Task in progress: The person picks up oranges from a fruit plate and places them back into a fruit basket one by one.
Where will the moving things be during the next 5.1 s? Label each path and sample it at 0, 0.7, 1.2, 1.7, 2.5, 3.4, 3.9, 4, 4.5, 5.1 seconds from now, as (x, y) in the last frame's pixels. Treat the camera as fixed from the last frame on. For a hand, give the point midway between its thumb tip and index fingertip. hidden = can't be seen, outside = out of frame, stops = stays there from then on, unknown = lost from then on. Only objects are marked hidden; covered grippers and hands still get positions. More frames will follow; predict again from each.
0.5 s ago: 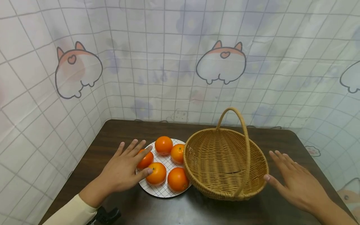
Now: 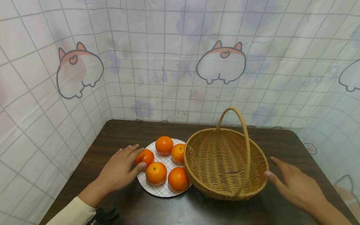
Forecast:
deep orange-colored orange: (145, 158) (145, 158) (145, 158) (145, 158) (144, 158) (148, 153) (154, 153) (155, 152) (159, 150) (168, 149)
left hand: (146, 155) (141, 156) (144, 157) (145, 158) (145, 156) (149, 151) (154, 151) (155, 150) (159, 149) (167, 148)

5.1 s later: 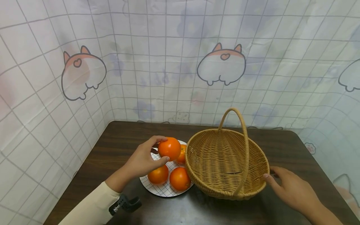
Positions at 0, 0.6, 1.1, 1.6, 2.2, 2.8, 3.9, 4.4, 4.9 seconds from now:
deep orange-colored orange: (169, 149) (176, 148) (181, 147) (183, 148) (186, 149) (191, 151) (225, 167) stops
small orange: hidden hidden hidden hidden hidden (165, 145) (156, 144) stops
left hand: (168, 148) (174, 147) (178, 147) (182, 147) (185, 147) (188, 147) (179, 148) (168, 150) (162, 154)

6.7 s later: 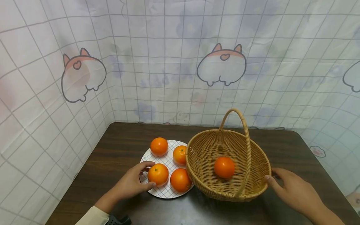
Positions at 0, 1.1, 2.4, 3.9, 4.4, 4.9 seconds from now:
lighter orange with green stem: (158, 175) (158, 173) (163, 163) (175, 155) (178, 155) (181, 155)
left hand: (157, 172) (157, 170) (162, 160) (173, 153) (176, 152) (179, 152)

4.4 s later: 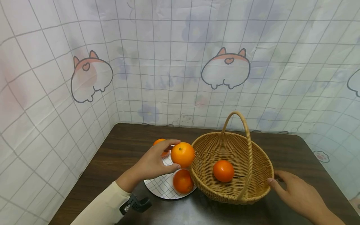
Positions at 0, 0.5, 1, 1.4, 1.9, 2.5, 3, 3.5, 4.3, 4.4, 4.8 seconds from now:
lighter orange with green stem: (183, 154) (186, 156) (189, 157) (191, 156) (196, 157) (216, 163) stops
left hand: (180, 153) (183, 153) (186, 152) (188, 153) (191, 153) (188, 154) (182, 158) (178, 164) (179, 171) (180, 172) (181, 174)

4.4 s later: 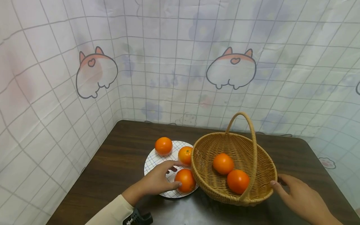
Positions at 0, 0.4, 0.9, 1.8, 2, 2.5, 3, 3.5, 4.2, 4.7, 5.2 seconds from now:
large orange: (185, 181) (185, 181) (185, 181) (185, 181) (184, 181) (180, 177) (179, 172) (179, 166) (184, 160) (187, 159) (189, 158)
left hand: (182, 172) (183, 173) (184, 175) (185, 176) (184, 175) (180, 173) (178, 168) (178, 162) (181, 157) (185, 156) (187, 156)

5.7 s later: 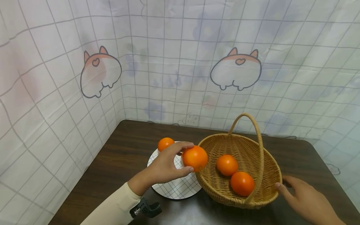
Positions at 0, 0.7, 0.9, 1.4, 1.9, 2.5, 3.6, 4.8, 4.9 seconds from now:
large orange: (195, 159) (199, 160) (203, 160) (222, 176) stops
left hand: (192, 156) (196, 157) (197, 156) (195, 156) (188, 157) (178, 156) (160, 150) (164, 144) (165, 145)

